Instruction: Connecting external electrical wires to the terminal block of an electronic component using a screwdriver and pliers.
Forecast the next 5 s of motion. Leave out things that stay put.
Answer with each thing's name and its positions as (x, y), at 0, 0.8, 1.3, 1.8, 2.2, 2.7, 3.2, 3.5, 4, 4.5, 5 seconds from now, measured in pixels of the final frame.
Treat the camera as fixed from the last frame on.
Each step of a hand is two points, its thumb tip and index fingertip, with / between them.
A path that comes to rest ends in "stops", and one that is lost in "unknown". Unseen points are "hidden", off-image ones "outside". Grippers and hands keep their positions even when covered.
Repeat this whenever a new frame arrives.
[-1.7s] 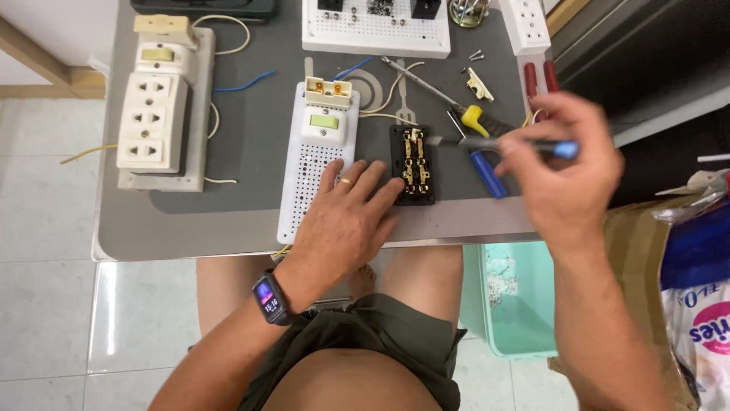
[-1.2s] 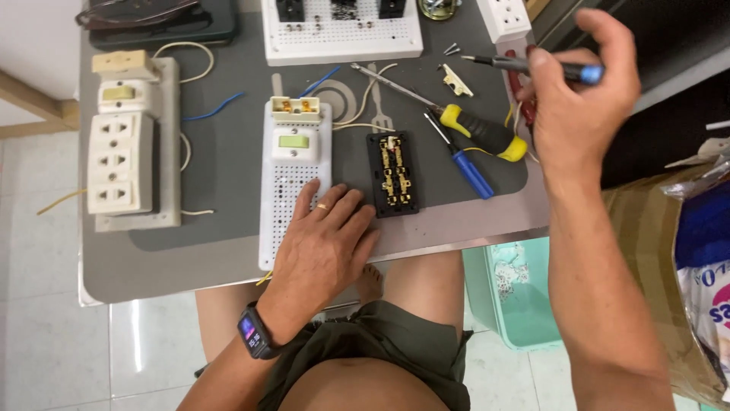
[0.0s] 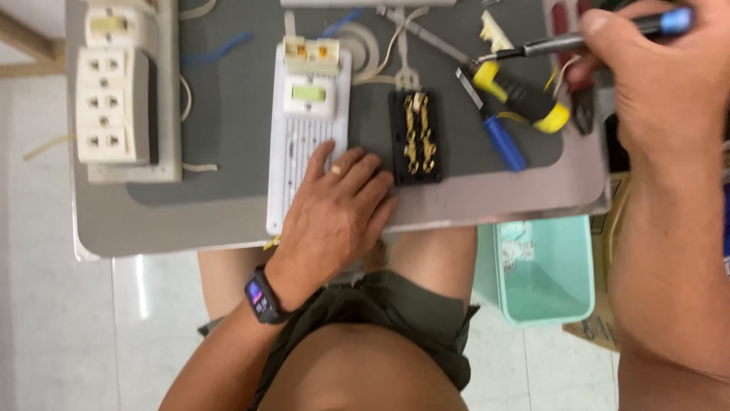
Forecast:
black precision screwdriver with blue cap: (584, 40) (528, 131) (521, 130) (524, 135) (524, 137) (523, 163) (512, 158) (517, 142) (497, 135) (497, 115) (474, 134)
small terminal screw: (474, 60) (437, 147) (436, 147) (434, 146) (433, 145) (439, 155) (446, 156) (447, 153) (440, 153) stops
left hand: (392, 192)/(385, 184) (391, 193)/(385, 184) (392, 194)/(389, 182) (438, 164)/(425, 135) (431, 149)/(430, 143) (432, 152)/(421, 155) (437, 153)/(429, 152) (423, 175)/(409, 152) (413, 183)/(401, 162) stops
right hand: (586, 14)/(603, 35) (531, 105)/(547, 73) (522, 107)/(534, 79) (530, 109)/(541, 83) (539, 114)/(555, 80) (522, 150)/(551, 100) (478, 152)/(502, 84) (503, 140)/(518, 54) (493, 135)/(479, 49) (471, 114)/(477, 64) (470, 129)/(437, 85)

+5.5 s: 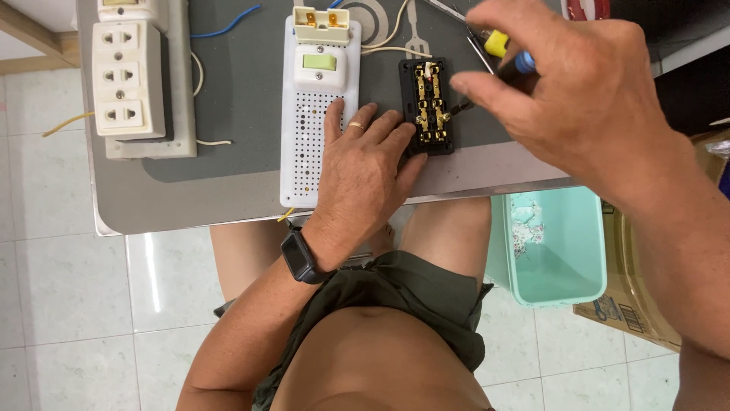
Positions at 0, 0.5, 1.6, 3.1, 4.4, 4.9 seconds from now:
black precision screwdriver with blue cap: (500, 80) (503, 79) (603, 180) (638, 89) (505, 91) (512, 78)
short yellow wire: hidden hidden hidden (530, 118) (401, 74) (475, 74)
left hand: (422, 152)/(410, 131) (421, 153)/(410, 134) (426, 19)/(430, 12) unknown
right hand: (464, 82)/(476, 17) (478, 86)/outside (594, 207)/(603, 173) (556, 69)/(521, 89) (442, 136)/(433, 128) (447, 91)/(467, 126)

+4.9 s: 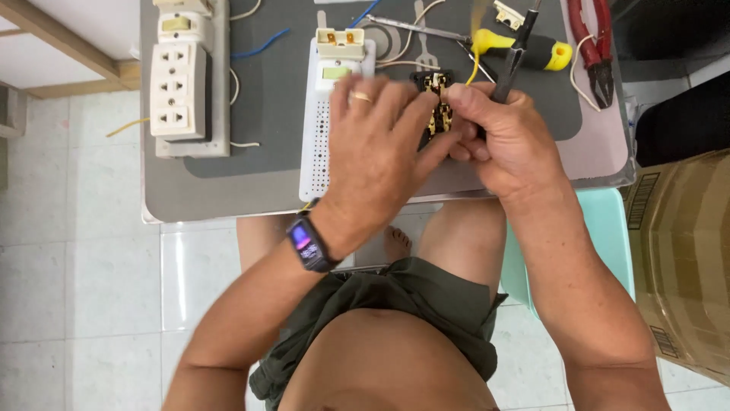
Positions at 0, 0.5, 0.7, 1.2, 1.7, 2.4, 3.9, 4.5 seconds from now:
black precision screwdriver with blue cap: (508, 74) (495, 84) (476, 121) (469, 146) (483, 116) (446, 51) (506, 88) (494, 79)
short yellow wire: (473, 71) (477, 81) (459, 111) (455, 130) (467, 118) (436, 89) (429, 108) (428, 106)
left hand: (460, 120)/(434, 98) (419, 124)/(427, 122) (412, 131)/(419, 130) (412, 109)/(401, 127) (425, 109)/(414, 121) (436, 105)/(422, 111) (421, 103)/(429, 106) (422, 99)/(424, 106)
right hand: (450, 88)/(469, 120) (447, 109)/(458, 120) (450, 129)/(453, 134) (453, 146)/(492, 176) (466, 127)/(490, 157) (427, 74)/(459, 88) (490, 85)/(498, 90) (481, 79)/(486, 85)

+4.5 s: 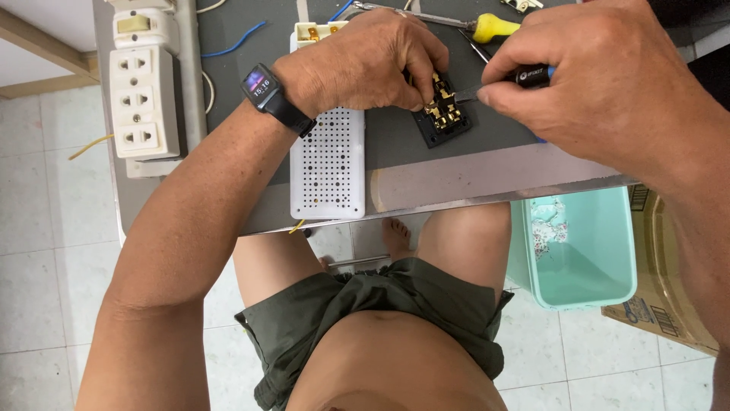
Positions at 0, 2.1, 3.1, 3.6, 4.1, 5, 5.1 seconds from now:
black precision screwdriver with blue cap: (508, 82) (467, 67) (456, 59) (466, 56) (475, 54) outside outside
short yellow wire: (430, 107) hidden hidden hidden hidden (419, 98) (425, 66)
left hand: (422, 100)/(426, 108) (407, 95)/(412, 110) (411, 94)/(414, 106) (407, 93)/(417, 100) (412, 95)/(422, 99) (413, 104)/(416, 108) (398, 88)/(406, 79)
right hand: (492, 81)/(498, 89) (450, 66)/(404, 32) (442, 70)/(495, 58) (453, 69)/(493, 50) (468, 57)/(510, 49) outside outside

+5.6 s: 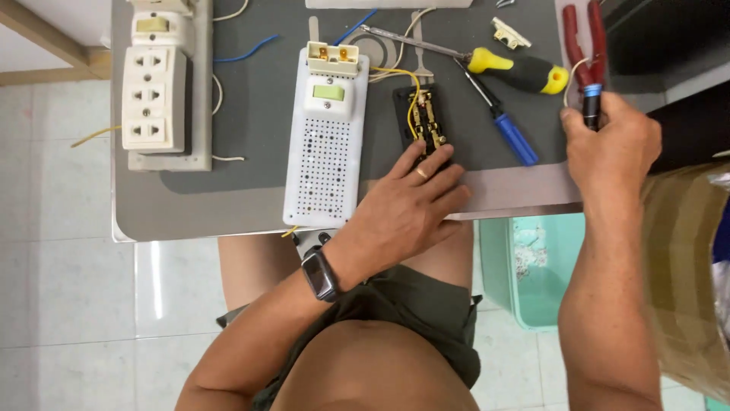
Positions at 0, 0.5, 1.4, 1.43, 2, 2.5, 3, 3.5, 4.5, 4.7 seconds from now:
black precision screwdriver with blue cap: (592, 120) (576, 160) (532, 266) (532, 264) (510, 261) (501, 284) (490, 291) (500, 288) (497, 274) (492, 271)
short white wire: (569, 82) (550, 121) (495, 234) (492, 233) (467, 248) (456, 255) (445, 276) (446, 292) (437, 273) (386, 201)
left hand: (461, 222)/(462, 191) (454, 195)/(436, 212) (490, 241)/(447, 254) (489, 243)/(429, 253) (456, 261)/(414, 274) (450, 251)/(420, 283) (436, 284)/(413, 288) (438, 301)/(401, 313) (436, 270)/(422, 279) (436, 252)/(409, 276)
right hand: (567, 108)/(588, 127) (614, 142)/(601, 166) (497, 227)/(495, 213) (500, 226)/(493, 218) (496, 225)/(481, 237) (464, 243)/(466, 248) (451, 266)/(454, 281) (457, 276)/(450, 283) (452, 267)/(465, 287) (448, 268)/(489, 306)

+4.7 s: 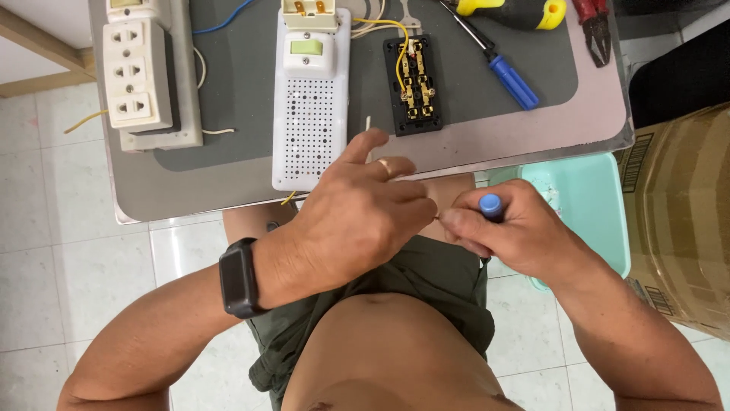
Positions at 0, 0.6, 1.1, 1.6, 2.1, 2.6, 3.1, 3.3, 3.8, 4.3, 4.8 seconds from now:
black precision screwdriver with blue cap: (489, 212) (475, 211) (526, 137) (467, 158) (486, 119) (474, 57) (485, 91) (487, 93) (494, 101) (497, 113) (515, 102)
black socket block with brass terminals: (412, 86) (412, 86) (412, 86) (414, 89) (415, 91) (416, 91) (417, 92) (418, 92) (419, 99) stops
short white wire: (370, 143) (462, 133) (514, 92) (460, 134) (471, 100) (458, 59) (454, 25) (451, 23) (460, 23) (458, 31) (445, 17)
left hand: (427, 192)/(400, 221) (441, 189)/(443, 182) (445, 160)/(463, 149) (409, 86)/(390, 85) (433, 74)/(419, 95) (429, 77)/(418, 91) (430, 77)/(420, 81) (429, 74)/(422, 85) (434, 78)/(423, 92) (433, 85)/(436, 82) (420, 83)/(408, 92)
right hand: (444, 214)/(489, 248) (433, 205)/(450, 226) (468, 139)/(477, 158) (457, 122)/(451, 129) (462, 113)/(456, 119) (445, 72)/(460, 92) (435, 65)/(457, 75) (438, 65)/(458, 83) (448, 71)/(468, 88) (459, 106)/(435, 92) (490, 91)/(467, 69)

